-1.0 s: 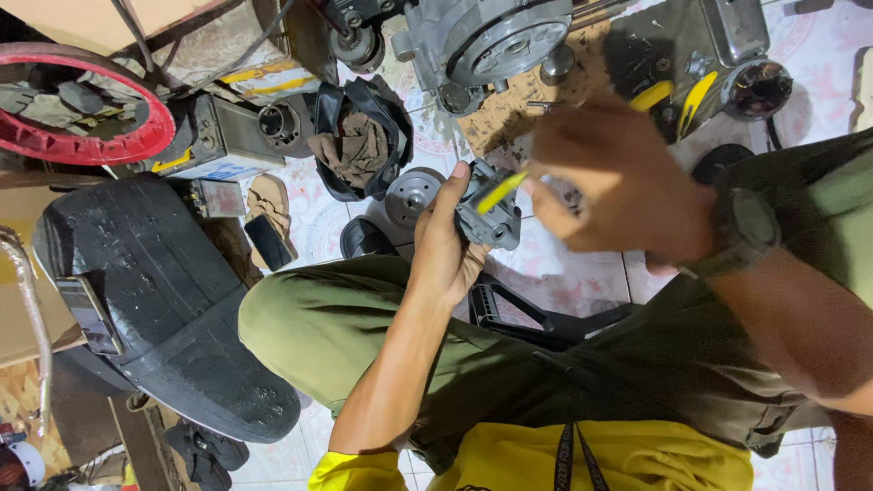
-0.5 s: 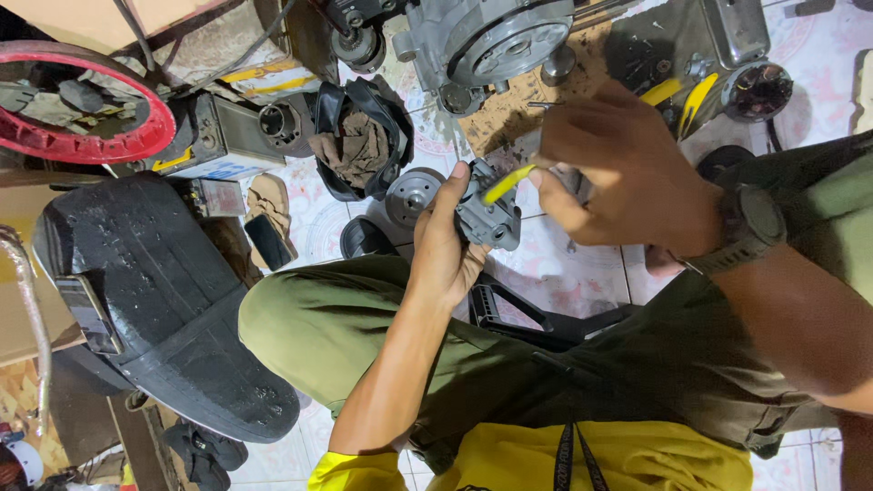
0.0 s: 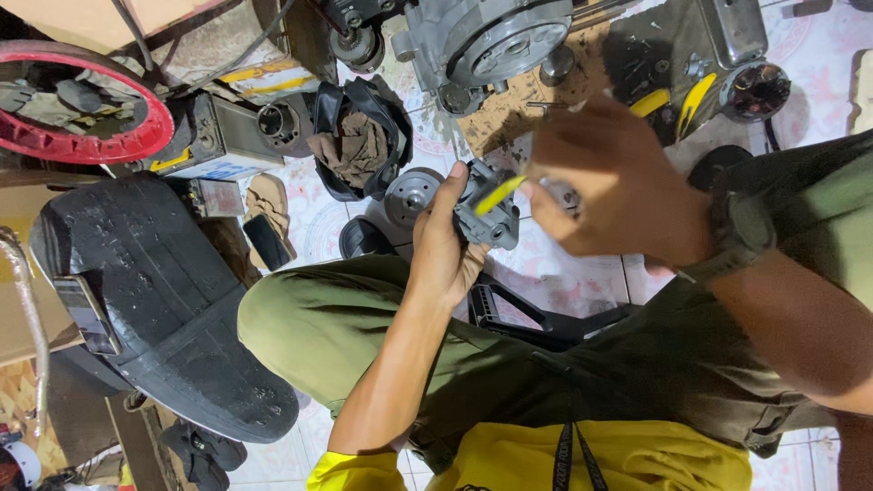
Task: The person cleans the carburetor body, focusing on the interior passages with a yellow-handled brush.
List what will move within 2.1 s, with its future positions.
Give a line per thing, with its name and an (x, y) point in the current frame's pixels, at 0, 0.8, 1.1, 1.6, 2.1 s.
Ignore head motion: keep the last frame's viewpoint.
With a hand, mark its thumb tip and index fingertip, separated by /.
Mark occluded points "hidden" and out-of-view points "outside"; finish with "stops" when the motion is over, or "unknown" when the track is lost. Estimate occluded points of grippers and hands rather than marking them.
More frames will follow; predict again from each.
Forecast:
right hand: (530, 180)/(559, 181) (520, 187)/(543, 188) (531, 181)/(556, 178) (519, 191)/(547, 185) (530, 176)/(552, 174)

